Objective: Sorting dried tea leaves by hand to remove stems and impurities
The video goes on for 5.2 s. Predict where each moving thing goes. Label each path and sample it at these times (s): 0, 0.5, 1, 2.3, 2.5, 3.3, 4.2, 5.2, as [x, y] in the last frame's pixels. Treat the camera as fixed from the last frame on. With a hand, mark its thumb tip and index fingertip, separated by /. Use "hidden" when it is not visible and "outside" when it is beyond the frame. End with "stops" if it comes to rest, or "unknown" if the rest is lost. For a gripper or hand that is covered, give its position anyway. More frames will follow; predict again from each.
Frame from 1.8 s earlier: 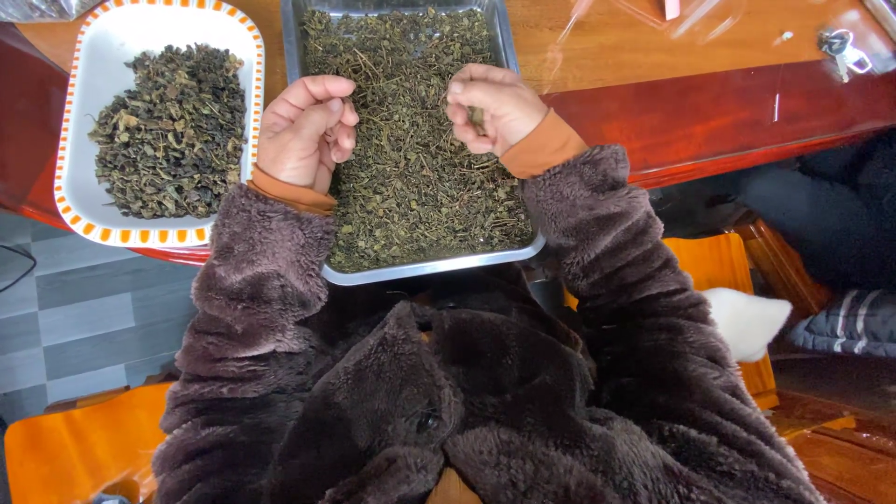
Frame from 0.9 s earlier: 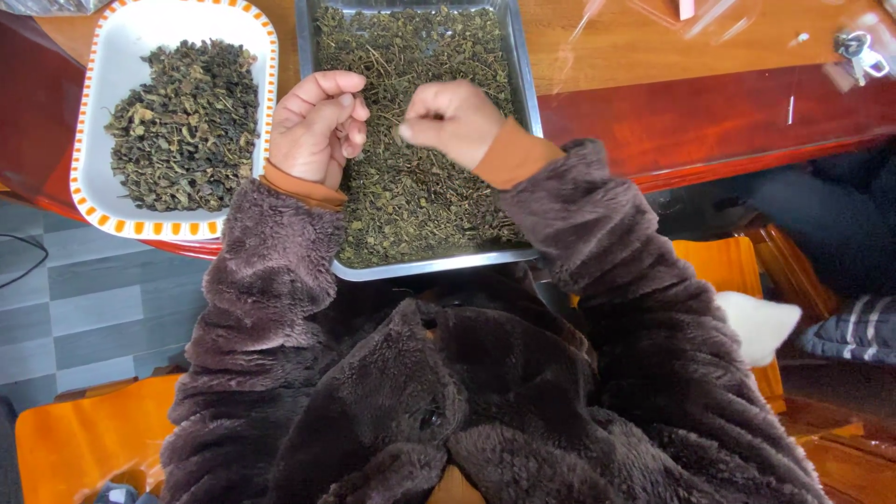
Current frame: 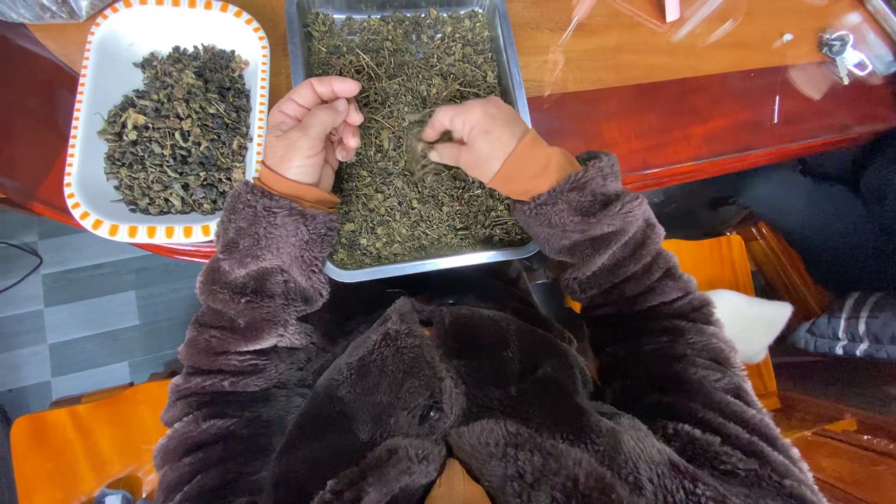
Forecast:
left hand: [347, 103]/[356, 88] [367, 119]/[372, 110] [390, 132]/[392, 122] [380, 134]/[386, 113] [383, 135]/[394, 121] [410, 169]/[406, 172] [392, 135]/[388, 139] [398, 151]/[402, 142]
right hand: [437, 148]/[432, 137] [434, 146]/[434, 147] [457, 103]/[460, 112] [413, 171]/[411, 169] [420, 142]/[422, 147] [461, 179]/[464, 179] [447, 125]/[459, 137] [465, 112]/[469, 133]

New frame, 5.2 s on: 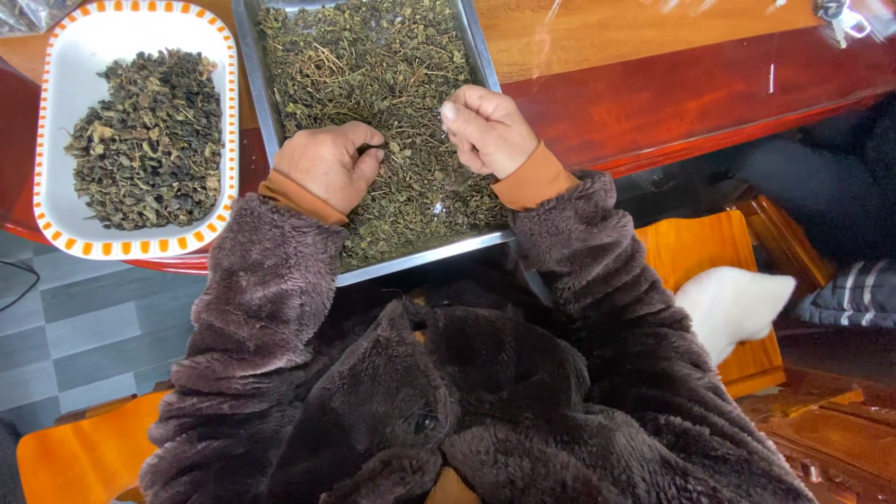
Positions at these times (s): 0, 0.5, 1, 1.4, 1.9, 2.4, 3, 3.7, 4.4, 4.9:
left hand: [379, 151]/[383, 141] [369, 142]/[380, 140] [369, 128]/[370, 124] [358, 117]/[360, 114] [362, 124]/[364, 118] [364, 124]/[365, 121] [367, 127]/[369, 125] [362, 124]/[363, 118] [357, 126]/[359, 118] [354, 129]/[358, 119]
right hand: [444, 107]/[450, 128] [437, 169]/[432, 163] [436, 119]/[446, 129] [426, 21]/[420, 37] [427, 36]/[417, 17] [420, 19]/[425, 32] outside [415, 72]/[405, 92] [418, 114]/[405, 103] [438, 77]/[437, 81]

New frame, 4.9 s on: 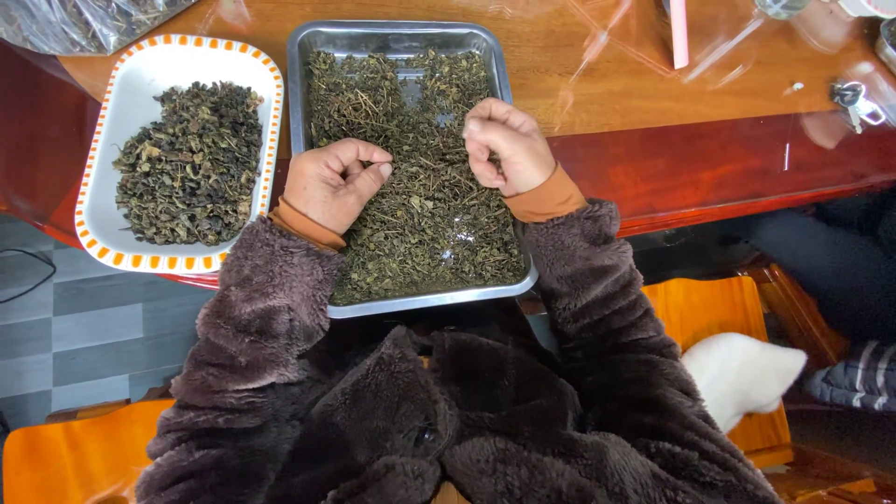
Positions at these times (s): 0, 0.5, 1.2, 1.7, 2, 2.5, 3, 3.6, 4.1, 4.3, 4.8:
left hand: [384, 166]/[389, 158] [385, 172]/[399, 154] [393, 177]/[407, 176] [392, 228]/[405, 227] [399, 232]/[409, 228] [400, 218]/[404, 220] [402, 207]/[403, 207] [388, 182]/[388, 187] [378, 157]/[370, 167] [368, 150]/[366, 164] [328, 133]/[329, 148]
right hand: [468, 127]/[467, 130] [452, 141]/[439, 144] [435, 177]/[427, 177] [423, 181]/[415, 184] [444, 158]/[441, 161] [422, 234]/[413, 228] [420, 234]/[422, 239] [470, 138]/[462, 147] [470, 130]/[457, 137] [468, 138]/[461, 144] [423, 210]/[417, 213]

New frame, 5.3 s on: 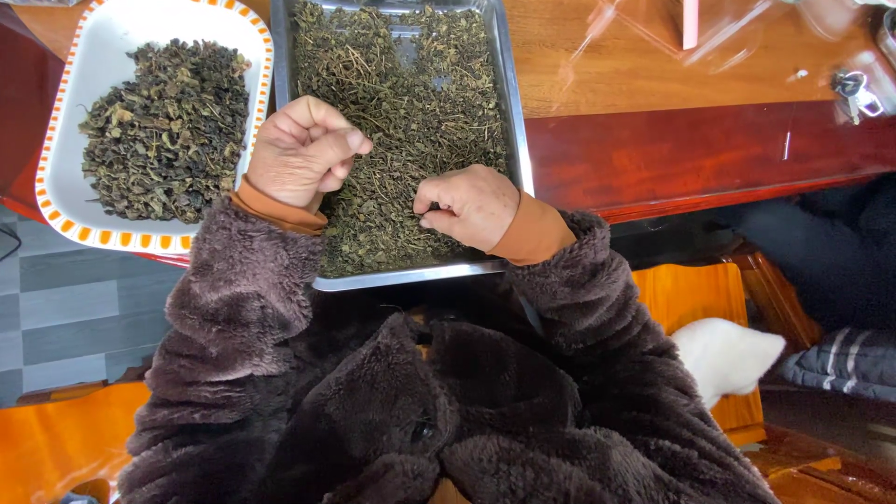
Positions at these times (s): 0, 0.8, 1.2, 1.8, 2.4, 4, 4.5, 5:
left hand: [358, 132]/[346, 128] [351, 128]/[368, 128] [371, 171]/[375, 167] [393, 200]/[380, 206] [388, 197]/[388, 199] outside [314, 201]/[275, 129] [431, 211]/[391, 146]
right hand: [423, 214]/[419, 211] [490, 143]/[473, 149] [479, 126]/[472, 139] [479, 123]/[461, 129] [486, 191]/[482, 190] [303, 52]/[272, 41] [511, 140]/[522, 101] [505, 170]/[526, 114]

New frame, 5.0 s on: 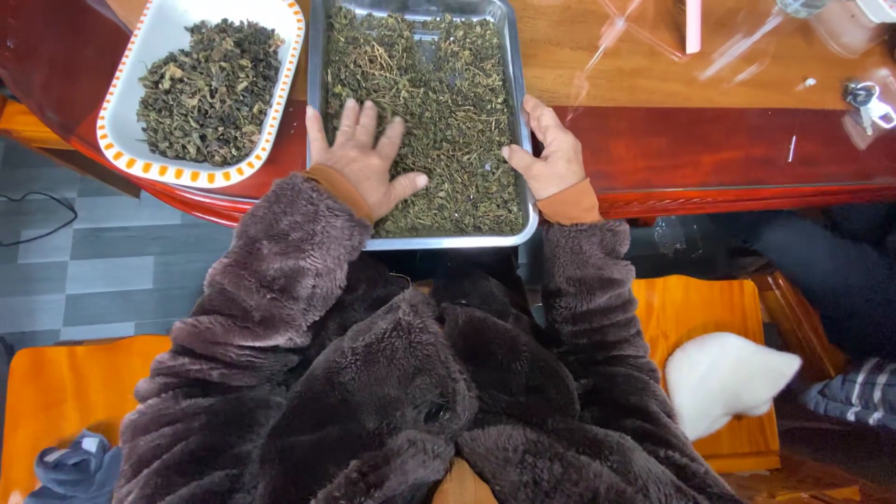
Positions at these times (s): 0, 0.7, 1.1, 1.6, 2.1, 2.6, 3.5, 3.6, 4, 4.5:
left hand: [429, 172]/[402, 118] [459, 108]/[441, 66] [408, 95]/[419, 94] [418, 163]/[427, 150] [398, 166]/[407, 161] [377, 136]/[389, 132] [404, 48]/[383, 7] [413, 50]/[393, 14] [411, 64]/[435, 55] [368, 113]/[387, 93]
right hand: [505, 149]/[527, 97] [512, 149]/[533, 99] [513, 148]/[533, 98] [515, 148]/[518, 112] [465, 141]/[467, 139] [488, 122]/[473, 116] [500, 161]/[483, 143] [501, 160]/[483, 143] [557, 106]/[513, 123] [478, 44]/[455, 38]

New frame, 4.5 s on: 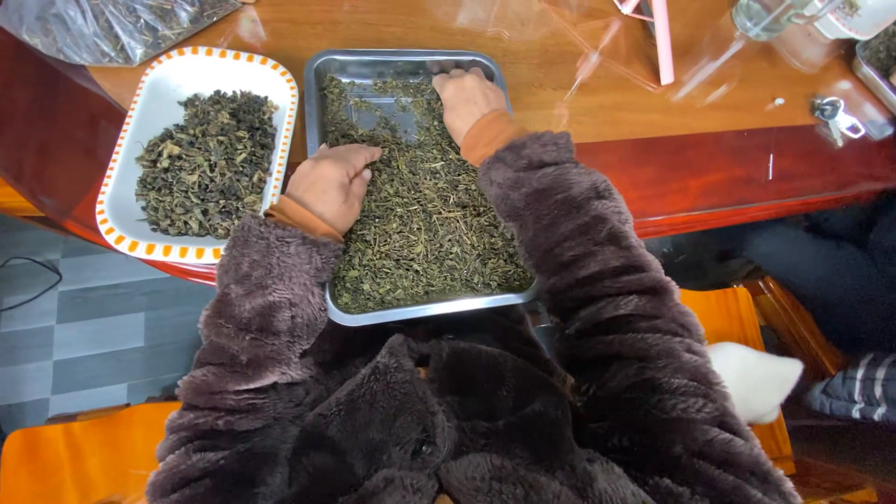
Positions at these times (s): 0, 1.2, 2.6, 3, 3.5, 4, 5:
left hand: [364, 173]/[382, 152] [381, 166]/[418, 167] [374, 180]/[386, 162] [376, 179]/[386, 161] [360, 167]/[373, 157] [359, 183]/[362, 175] [373, 190]/[369, 190]
right hand: [464, 96]/[441, 91] [452, 170]/[435, 174] [473, 193]/[465, 187] [465, 183]/[466, 187] [459, 186]/[463, 193] [444, 207]/[452, 199] [487, 171]/[474, 171]

